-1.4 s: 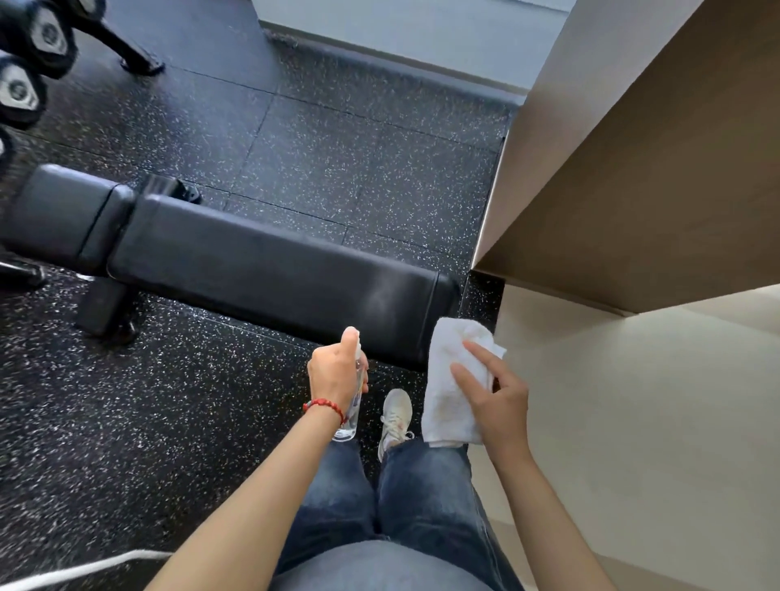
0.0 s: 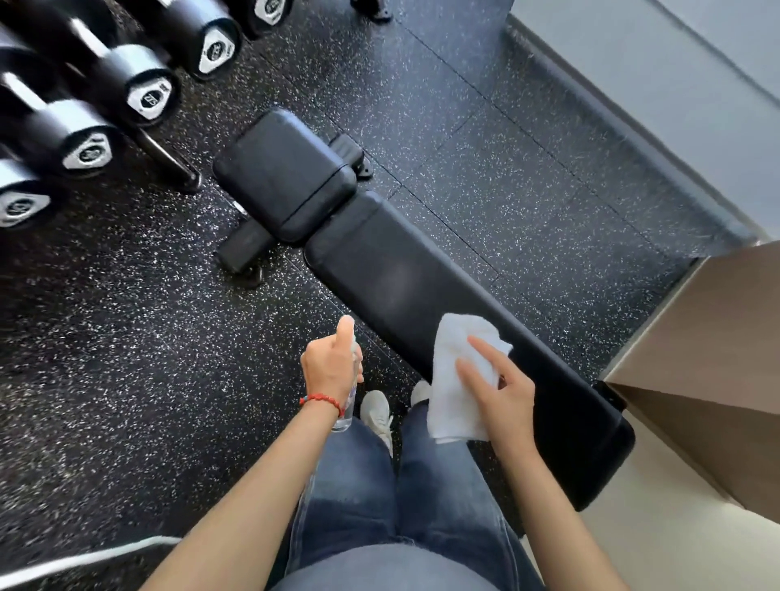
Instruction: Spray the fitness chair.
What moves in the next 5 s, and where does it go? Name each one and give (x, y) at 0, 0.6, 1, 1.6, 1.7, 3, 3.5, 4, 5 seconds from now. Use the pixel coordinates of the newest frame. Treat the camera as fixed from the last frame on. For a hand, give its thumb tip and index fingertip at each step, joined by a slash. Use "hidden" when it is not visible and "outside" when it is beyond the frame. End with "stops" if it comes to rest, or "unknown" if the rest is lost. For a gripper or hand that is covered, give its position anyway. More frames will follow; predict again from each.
small clear spray bottle: (350, 385) (294, 270) (259, 211) (132, 221) (79, 234) outside outside outside hidden
white folded cloth: (462, 378) (389, 229) (355, 187) (217, 167) (167, 174) outside outside outside hidden
left hand: (347, 316)/(361, 361) (271, 206)/(300, 246) (229, 156)/(262, 181) (85, 164)/(139, 207) (22, 178)/(89, 221) outside outside outside unknown
right hand: (457, 361)/(469, 341) (381, 221)/(384, 196) (346, 178)/(346, 152) (206, 160)/(196, 133) (155, 166)/(145, 143) outside outside outside unknown

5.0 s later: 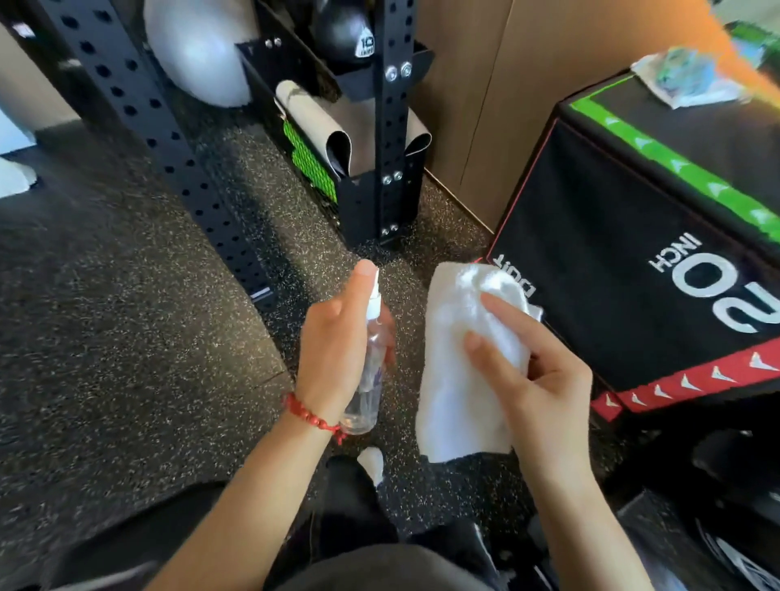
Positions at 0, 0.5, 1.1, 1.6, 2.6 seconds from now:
small clear spray bottle: (369, 357) (480, 209) (636, 133) (677, 68) (692, 64)
white folded cloth: (472, 361) (558, 216) (704, 146) (711, 96) (677, 148)
left hand: (373, 265)/(383, 336) (492, 141)/(498, 200) (663, 78)/(648, 134) (706, 22)/(686, 76) (713, 24)/(693, 79)
right hand: (468, 338)/(481, 302) (561, 204)/(581, 177) (712, 138)/(732, 119) (718, 91)/(739, 77) (677, 138)/(698, 133)

